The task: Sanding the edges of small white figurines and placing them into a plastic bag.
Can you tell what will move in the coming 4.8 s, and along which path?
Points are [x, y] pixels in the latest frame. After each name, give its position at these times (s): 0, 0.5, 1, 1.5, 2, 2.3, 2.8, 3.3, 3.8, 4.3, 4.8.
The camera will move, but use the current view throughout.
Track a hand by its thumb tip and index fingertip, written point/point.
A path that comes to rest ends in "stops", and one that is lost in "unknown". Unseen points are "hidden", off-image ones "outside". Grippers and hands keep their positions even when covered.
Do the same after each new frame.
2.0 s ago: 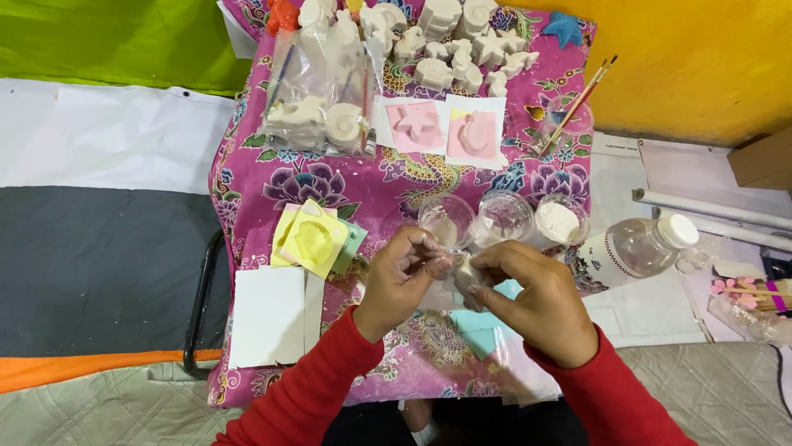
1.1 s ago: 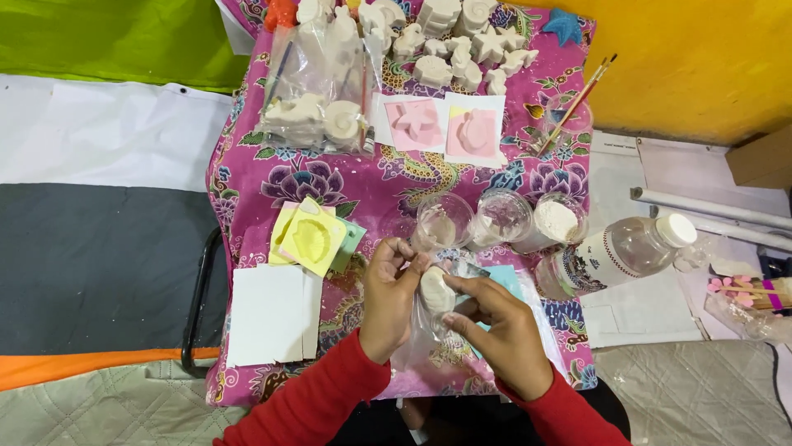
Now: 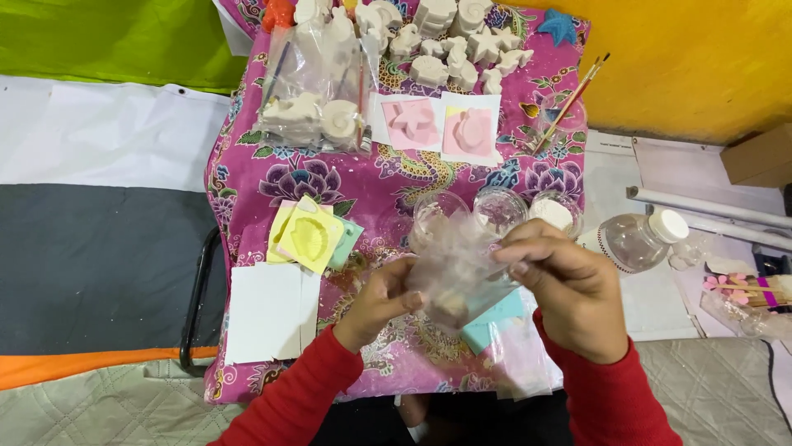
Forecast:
small white figurine: [448, 304] [443, 280] [442, 280] [436, 278] [440, 286] [445, 277] [442, 266] [438, 268] [446, 276] [423, 281] [425, 282]
clear plastic bag: [458, 268] [448, 241] [446, 240] [435, 238] [462, 245] [475, 242] [470, 229] [458, 229] [469, 243] [444, 252] [432, 256]
left hand: [424, 299]/[436, 265] [420, 274]/[423, 270] [426, 283]/[426, 273] [422, 282]/[420, 264] [420, 275]/[416, 272] [412, 273]/[414, 254] [416, 276]/[416, 265] [424, 284]/[417, 285] [425, 282]/[427, 282] [407, 259]/[415, 266] [413, 265]/[413, 261]
right hand: [511, 266]/[500, 256] [480, 305]/[494, 271] [459, 291]/[462, 280] [451, 289]/[456, 276] [444, 293]/[456, 272] [453, 290]/[473, 270] [448, 286]/[450, 288] [441, 289]/[456, 284] [446, 291]/[463, 269] [437, 280]/[435, 271] [450, 276]/[439, 274]

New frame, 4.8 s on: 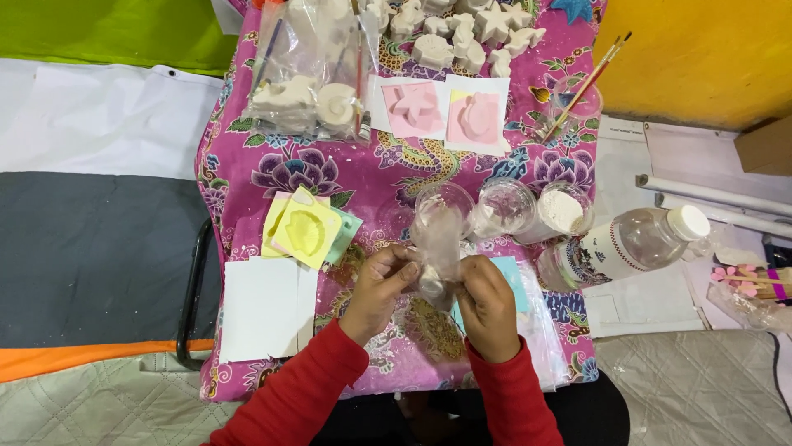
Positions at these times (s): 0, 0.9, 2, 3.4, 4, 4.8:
small white figurine: [431, 281] [436, 283] [442, 256] [432, 269] [398, 238] [400, 251]
clear plastic bag: [438, 254] [453, 239] [430, 220] [484, 246] [462, 222] [454, 247]
left hand: [418, 263]/[418, 258] [425, 244]/[427, 251] [427, 260]/[420, 243] [437, 282]/[432, 244] [387, 228]/[383, 204] [383, 218]/[402, 207]
right hand: [456, 275]/[445, 272] [467, 270]/[464, 255] [457, 289]/[459, 280] [529, 233]/[555, 169] [535, 199]/[541, 168] [493, 263]/[506, 249]

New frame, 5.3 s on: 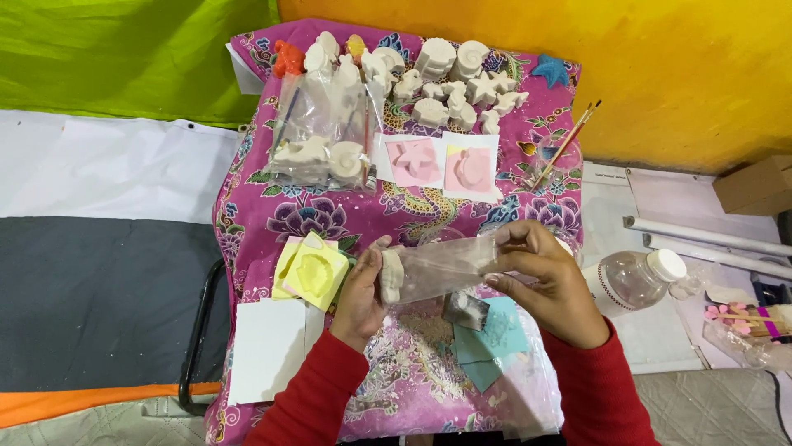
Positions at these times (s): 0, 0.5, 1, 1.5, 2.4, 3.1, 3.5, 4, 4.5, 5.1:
small white figurine: [391, 275] [387, 273] [389, 272] [398, 275] [419, 279] [417, 288] [417, 284] [415, 251] [384, 263] [399, 257]
clear plastic bag: [442, 266] [442, 257] [436, 256] [450, 264] [449, 249] [447, 255] [450, 252] [452, 215] [413, 223] [428, 217]
left hand: [376, 250]/[391, 238] [378, 249]/[388, 239] [379, 251]/[387, 236] [379, 257]/[388, 240] [413, 278]/[397, 261] [390, 269]/[391, 271] [411, 286]/[409, 253] [410, 250]/[410, 223] [376, 261]/[381, 252] [388, 255]/[397, 246]
right hand: [487, 279]/[485, 272] [494, 273]/[495, 270] [480, 276]/[475, 270] [479, 235]/[472, 248] [478, 185]/[489, 195] [479, 188]/[492, 199] [479, 186]/[488, 193] [596, 120]/[605, 115] [590, 117]/[606, 112] [589, 118]/[593, 133]

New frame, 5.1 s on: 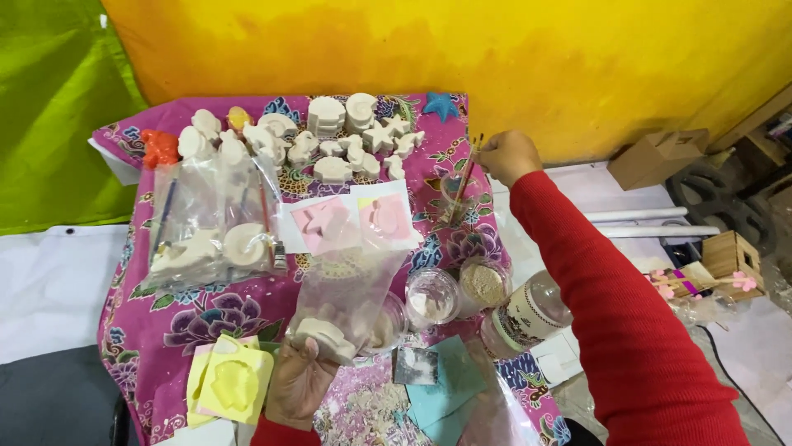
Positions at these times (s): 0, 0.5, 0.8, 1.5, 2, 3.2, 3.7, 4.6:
small white figurine: [324, 338] [328, 338] [332, 343] [336, 346] [337, 348] [324, 347] stops
clear plastic bag: [346, 286] [358, 287] [371, 297] [380, 296] [381, 301] [360, 295] [354, 303] [356, 303]
red paintbrush: [465, 178] [508, 131] [456, 190] [494, 176] [414, 230] [337, 285] [334, 292] [336, 296]
left hand: [311, 341]/[320, 326] [320, 347]/[328, 337] [325, 349]/[328, 321] [332, 354]/[330, 317] [331, 354]/[329, 326] [307, 348]/[314, 303] [309, 347]/[309, 308] [310, 348]/[318, 321]
right hand: [475, 155]/[482, 168] [537, 112]/[541, 112] [490, 163]/[501, 172] [545, 147]/[559, 154] [453, 209]/[457, 219] [500, 152]/[496, 151] [466, 190]/[461, 193] [469, 182]/[456, 168]

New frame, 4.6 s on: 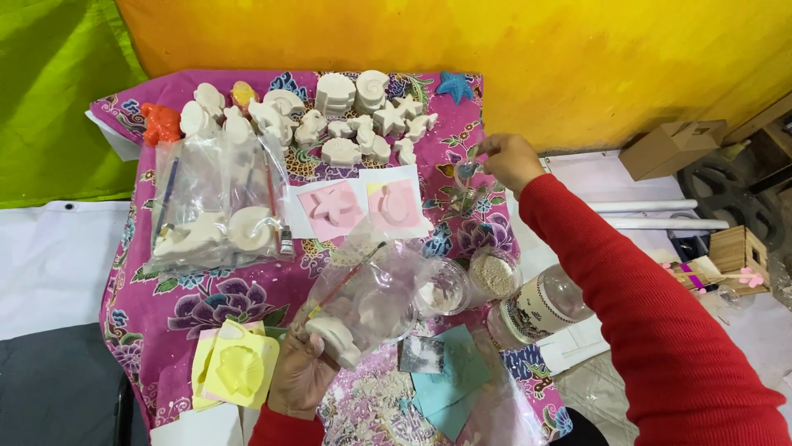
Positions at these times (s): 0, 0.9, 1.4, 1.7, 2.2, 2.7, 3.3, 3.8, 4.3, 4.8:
small white figurine: [334, 339] [332, 341] [330, 340] [332, 338] [330, 335] [338, 334] [345, 342] [348, 346] [357, 329] [342, 340]
clear plastic bag: [364, 291] [367, 293] [364, 291] [366, 290] [366, 283] [365, 277] [380, 294] [381, 305] [374, 302] [360, 309]
red paintbrush: [343, 282] [346, 282] [345, 282] [347, 279] [345, 272] [334, 259] [348, 271] [344, 297] [348, 282] [326, 295]
small green paint tube: hidden hidden hidden hidden [491, 159] [410, 199] [384, 266] [353, 309] [327, 306] [324, 309]
left hand: [316, 335]/[325, 308] [314, 338]/[322, 303] [314, 338]/[319, 297] [316, 334]/[321, 294] [307, 335]/[323, 284] [314, 332]/[337, 293] [326, 342]/[346, 296] [333, 336]/[346, 288] [337, 326]/[351, 306] [320, 330]/[338, 314]
right hand: [486, 170]/[472, 154] [469, 185]/[469, 184] [470, 189]/[472, 182] [473, 191]/[480, 189] [497, 159]/[506, 155] [426, 195]/[443, 204] [402, 264]/[411, 262] [381, 293]/[366, 291] [355, 293]/[338, 289] [354, 289]/[336, 290]

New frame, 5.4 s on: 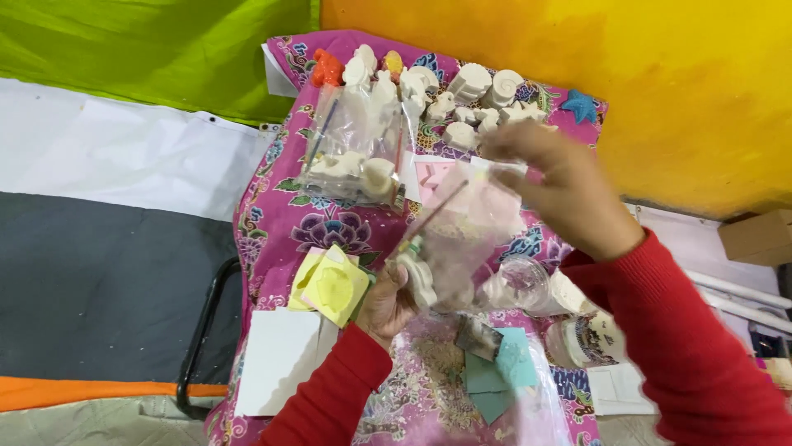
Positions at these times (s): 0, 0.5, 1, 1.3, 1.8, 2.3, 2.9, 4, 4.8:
small white figurine: [418, 280] [413, 264] [428, 183] [399, 176] [384, 173] [382, 170] stops
clear plastic bag: [454, 238] [434, 225] [449, 146] [407, 139] [395, 137] [392, 136] [385, 135] [392, 138] [392, 138]
red paintbrush: [429, 217] [411, 205] [424, 131] [385, 125] [378, 125] stops
small green paint tube: [415, 247] [392, 241] [413, 159] [379, 154] [371, 153] stops
left hand: [403, 264]/[416, 253] [397, 263]/[404, 246] [397, 247]/[382, 225] [358, 204]/[345, 175] [358, 205]/[346, 174] [351, 206]/[341, 180] [344, 204]/[321, 174] [376, 227]/[373, 229] [468, 304]/[427, 244]
right hand: [495, 176]/[480, 144] [433, 240]/[427, 222] [464, 134]/[455, 132] [414, 127]/[410, 128] [405, 129]/[397, 128] [386, 150]/[401, 143] [392, 168]/[393, 155] [513, 303]/[515, 277] [465, 300]/[465, 305]

